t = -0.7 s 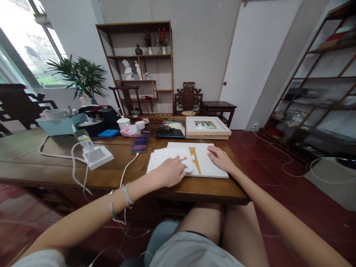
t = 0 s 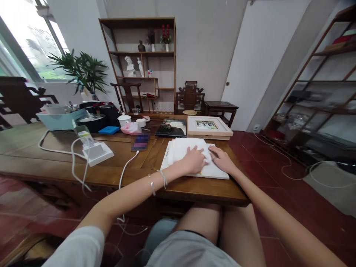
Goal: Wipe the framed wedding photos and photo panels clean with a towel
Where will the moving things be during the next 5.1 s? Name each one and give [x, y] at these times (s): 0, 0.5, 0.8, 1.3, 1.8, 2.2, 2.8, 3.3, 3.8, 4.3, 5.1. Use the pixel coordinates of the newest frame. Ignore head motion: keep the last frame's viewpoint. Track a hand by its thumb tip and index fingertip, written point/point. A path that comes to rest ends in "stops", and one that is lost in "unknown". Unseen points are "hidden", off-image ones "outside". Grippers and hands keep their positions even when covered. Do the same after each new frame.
white towel: [188, 151] [189, 155] [189, 145] [189, 161] [196, 145] [199, 166] [166, 136] [172, 142] [167, 167] [173, 142] [180, 145]
left hand: [208, 163]/[203, 163] [209, 169]/[204, 166] [206, 155]/[202, 153] [209, 179]/[206, 175] [214, 157]/[211, 154] [215, 189]/[210, 184] [168, 150]/[179, 149] [188, 153]/[184, 153] [182, 185]/[180, 186] [189, 151]/[186, 152] [197, 154]/[195, 155]
right hand: [210, 155]/[206, 149] [211, 155]/[206, 149] [209, 154]/[206, 148] [212, 155]/[206, 148] [217, 147]/[213, 144] [214, 148]/[211, 144] [211, 154]/[206, 149] stops

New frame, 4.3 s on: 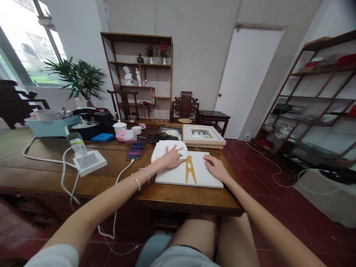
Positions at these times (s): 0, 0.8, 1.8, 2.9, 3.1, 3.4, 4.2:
white towel: [169, 151] [175, 153] [182, 152] [189, 152] [196, 155] [191, 179] [163, 152]
left hand: [185, 160]/[182, 160] [192, 163]/[190, 163] [199, 159]/[193, 160] [205, 159]/[200, 158] [212, 167]/[207, 165] [209, 199]/[202, 197] [174, 160]/[174, 160]
right hand: [206, 162]/[201, 158] [206, 163]/[201, 158] [206, 162]/[202, 158] [210, 157]/[205, 154] [214, 154]/[210, 150] [208, 159]/[203, 155] [207, 163]/[202, 158]

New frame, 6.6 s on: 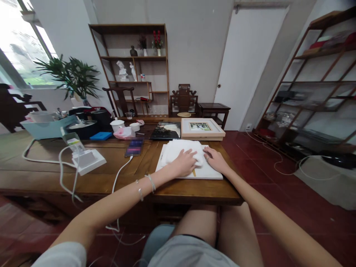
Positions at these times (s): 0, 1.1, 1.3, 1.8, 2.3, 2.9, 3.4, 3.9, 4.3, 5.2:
white towel: [183, 153] [187, 169] [187, 162] [194, 148] [188, 170] [184, 148] [187, 166] [180, 147] [169, 161] [163, 157]
left hand: [197, 166]/[195, 165] [203, 184]/[201, 181] [204, 176]/[200, 175] [207, 157]/[205, 157] [199, 183]/[200, 185] [198, 159]/[195, 157] [203, 183]/[202, 179] [197, 150]/[191, 152] [185, 173]/[183, 173] [175, 166]/[172, 168]
right hand: [206, 155]/[201, 150] [207, 156]/[201, 151] [207, 156]/[201, 150] [212, 146]/[209, 143] [204, 156]/[200, 151] stops

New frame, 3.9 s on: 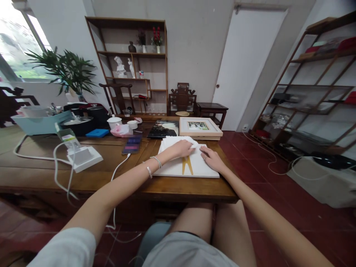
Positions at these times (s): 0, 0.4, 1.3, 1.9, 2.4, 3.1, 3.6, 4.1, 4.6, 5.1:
white towel: [177, 145] [166, 159] [160, 155] [161, 146] [157, 165] [164, 151] [164, 151] [179, 146] [182, 158] [184, 149]
left hand: [194, 149]/[189, 151] [182, 171]/[180, 171] [173, 165]/[169, 167] [173, 155]/[169, 155] [169, 180]/[166, 183] [179, 161]/[177, 161] [180, 156]/[172, 160] [194, 154]/[190, 155] [197, 170]/[193, 170] [197, 161]/[197, 159]

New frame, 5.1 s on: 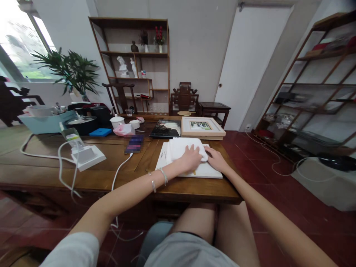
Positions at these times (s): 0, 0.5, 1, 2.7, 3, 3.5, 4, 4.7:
white towel: [187, 149] [185, 156] [195, 154] [154, 158] [153, 158] [152, 157] [146, 155] [146, 155]
wedding photo panel with white back and yellow stand: [189, 161] [189, 161] [189, 161] [208, 170] [218, 153] [202, 127] [171, 142] [158, 109]
left hand: [200, 161]/[200, 160] [202, 167]/[198, 165] [210, 167]/[207, 164] [155, 172]/[164, 167] [155, 171]/[161, 173] [156, 173]/[160, 161] [160, 145]/[165, 144] [157, 111]/[157, 107]
right hand: [207, 157]/[199, 149] [205, 155]/[200, 149] [215, 143]/[206, 143] [207, 180]/[202, 181] [227, 162]/[214, 162] [213, 110]/[212, 115] [185, 126]/[177, 132] [166, 113]/[155, 110]

